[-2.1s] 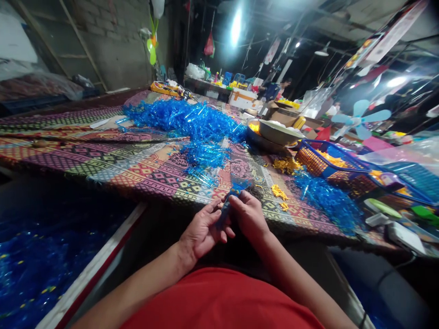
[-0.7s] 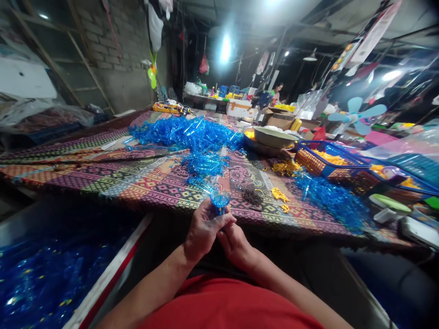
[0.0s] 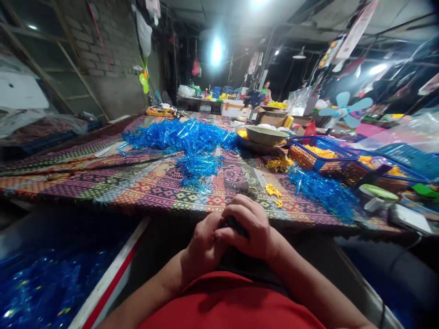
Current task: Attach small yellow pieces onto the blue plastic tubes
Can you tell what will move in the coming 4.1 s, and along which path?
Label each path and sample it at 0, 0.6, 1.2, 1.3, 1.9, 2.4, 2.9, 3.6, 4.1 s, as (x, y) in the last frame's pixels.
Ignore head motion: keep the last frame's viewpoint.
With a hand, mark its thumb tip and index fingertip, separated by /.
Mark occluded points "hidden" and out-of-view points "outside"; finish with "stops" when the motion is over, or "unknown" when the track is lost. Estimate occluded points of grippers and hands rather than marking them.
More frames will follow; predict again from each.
translucent blue plastic tube: (231, 224) (222, 229) (223, 221) (222, 219) (217, 211) (230, 214) (232, 211) (224, 217) (227, 219)
left hand: (230, 235)/(234, 225) (228, 233)/(233, 232) (222, 231)/(225, 224) (219, 230)/(221, 222) (221, 216)/(216, 203) (230, 221)/(233, 213) (230, 221)/(232, 211) (220, 225)/(221, 218) (221, 227)/(224, 218)
right hand: (216, 231)/(218, 218) (235, 224)/(225, 208) (227, 224)/(221, 213) (228, 221)/(223, 211) (228, 218)/(223, 207) (230, 219)/(225, 207) (240, 205)/(235, 200) (229, 222)/(224, 215) (229, 222)/(227, 214)

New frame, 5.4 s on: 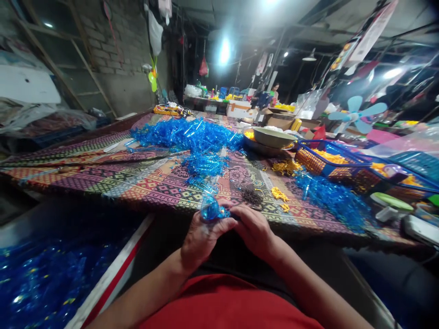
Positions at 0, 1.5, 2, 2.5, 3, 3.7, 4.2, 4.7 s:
translucent blue plastic tube: (214, 212) (230, 214) (223, 236) (233, 222) (228, 215) (77, 250) (115, 223) hidden
left hand: (233, 221)/(234, 212) (232, 226)/(235, 227) (233, 231)/(238, 235) (233, 230)/(226, 227) (219, 225)/(217, 219) (91, 242)/(83, 245) (110, 231)/(106, 227) (132, 218)/(133, 220)
right hand: (234, 222)/(228, 213) (243, 220)/(237, 197) (241, 226)/(232, 211) (243, 228)/(234, 215) (244, 213)/(239, 206) (256, 203)/(253, 198) (250, 205)/(250, 201) (251, 205)/(249, 202)

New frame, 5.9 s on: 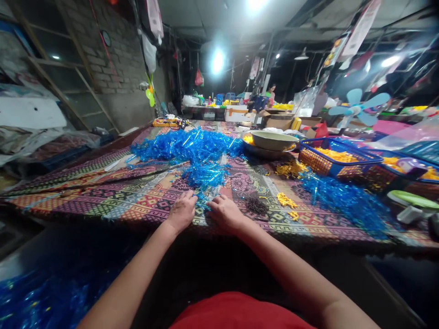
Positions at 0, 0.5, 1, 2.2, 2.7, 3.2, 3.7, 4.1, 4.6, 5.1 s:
blue plastic tube half: (203, 203) (203, 203) (207, 214) (222, 218) (223, 221) (221, 223) (220, 221) (217, 223) (227, 256) (217, 253)
small yellow plastic piece: hidden hidden hidden hidden hidden hidden hidden hidden (233, 221) (225, 225)
left hand: (193, 204)/(200, 200) (194, 205)/(203, 205) (190, 202)/(193, 197) (219, 205)/(217, 208) (219, 205)/(216, 208) (219, 205)/(216, 207) (219, 206)/(216, 208) (219, 206)/(216, 207) (235, 229)/(234, 224) (234, 234)/(234, 228)
right hand: (208, 214)/(209, 208) (227, 207)/(225, 207) (217, 215)/(214, 213) (293, 214)/(289, 215) (282, 212)/(277, 212) (281, 211)/(277, 210) (281, 206)/(278, 207) (280, 208)/(282, 212) (236, 221)/(236, 220) (232, 227)/(226, 228)

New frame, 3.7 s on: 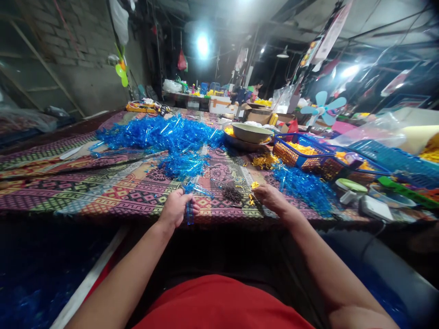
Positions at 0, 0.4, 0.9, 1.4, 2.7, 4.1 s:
blue plastic tube half: (189, 208) (186, 210) (186, 241) (176, 239) (172, 218) (167, 236)
small yellow plastic piece: hidden hidden (207, 208) (199, 213) hidden hidden
left hand: (195, 195)/(192, 198) (195, 195)/(191, 197) (209, 217)/(208, 211) (207, 221)/(208, 216) (185, 195)/(184, 203) (189, 210)/(191, 219)
right hand: (254, 194)/(251, 195) (253, 196)/(254, 199) (210, 208)/(209, 208) (205, 214)/(200, 215) (225, 197)/(226, 201) (215, 203)/(214, 207)

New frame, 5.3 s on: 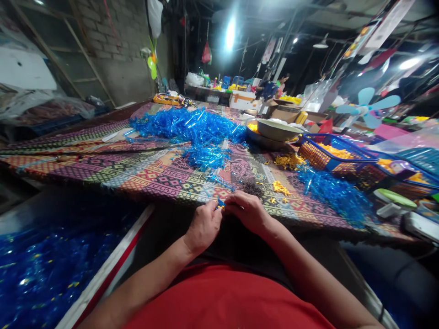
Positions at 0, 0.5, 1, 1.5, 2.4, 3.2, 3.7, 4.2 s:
left hand: (222, 209)/(224, 216) (225, 210)/(226, 218) (224, 209)/(225, 216) (227, 210)/(228, 217) (220, 209)/(223, 213) (225, 204)/(228, 203) (221, 200)/(223, 200) unknown
right hand: (226, 205)/(225, 207) (228, 204)/(226, 205) (229, 206)/(224, 205) (234, 206)/(228, 205) (230, 200)/(225, 197) (230, 204)/(223, 202) (222, 206)/(216, 204) (207, 195)/(204, 194)

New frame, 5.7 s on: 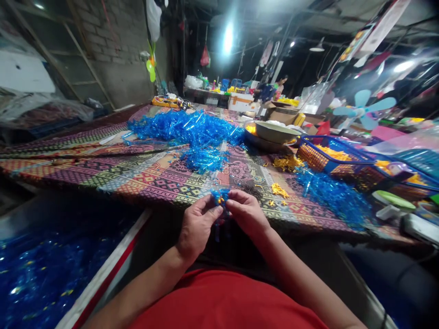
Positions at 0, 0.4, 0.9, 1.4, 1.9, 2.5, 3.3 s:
blue plastic tube half: (216, 212) (218, 212) (215, 213) (218, 214) (220, 214) (212, 215) (204, 213)
small yellow plastic piece: (221, 200) (222, 198) (219, 198) (222, 200) (224, 201) (213, 200) (204, 196)
left hand: (224, 207)/(224, 196) (226, 204)/(228, 193) (223, 204)/(224, 194) (225, 207)/(227, 195) (227, 209)/(228, 194) (220, 204)/(221, 198) (208, 201)/(206, 200)
right hand: (228, 202)/(225, 197) (230, 203)/(229, 198) (236, 201)/(231, 197) (235, 202)/(232, 198) (230, 205)/(230, 199) (230, 200)/(227, 194) (230, 260)/(229, 257)

